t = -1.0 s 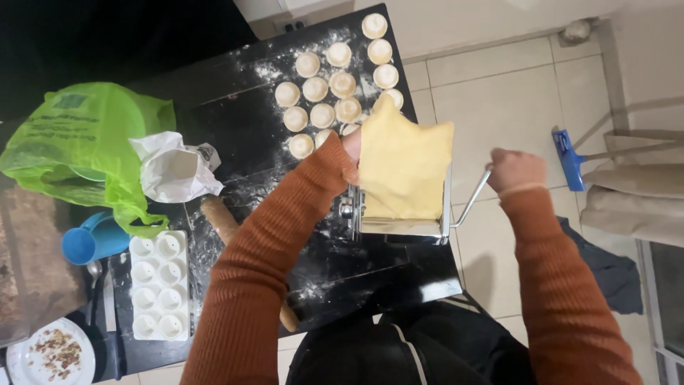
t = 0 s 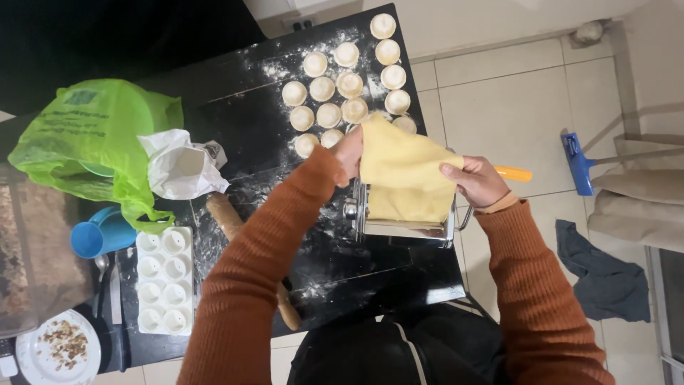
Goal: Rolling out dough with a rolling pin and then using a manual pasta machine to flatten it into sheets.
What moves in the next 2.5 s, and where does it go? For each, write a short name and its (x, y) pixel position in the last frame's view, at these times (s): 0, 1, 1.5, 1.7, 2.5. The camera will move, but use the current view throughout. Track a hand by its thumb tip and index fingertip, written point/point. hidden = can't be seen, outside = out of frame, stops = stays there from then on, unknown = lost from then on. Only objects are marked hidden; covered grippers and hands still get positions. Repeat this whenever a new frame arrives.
pasta machine crank with orange grip: (487, 175) (481, 186) (465, 192) (458, 210) (484, 275)
left hand: (376, 121)/(398, 131) (384, 145)/(380, 146) (377, 140)/(381, 147) (377, 142)/(377, 151) (354, 131)/(357, 157)
right hand: (445, 166)/(433, 166) (498, 168)/(500, 156) (468, 184)/(475, 178) (458, 202)/(463, 202) (494, 293)/(502, 291)

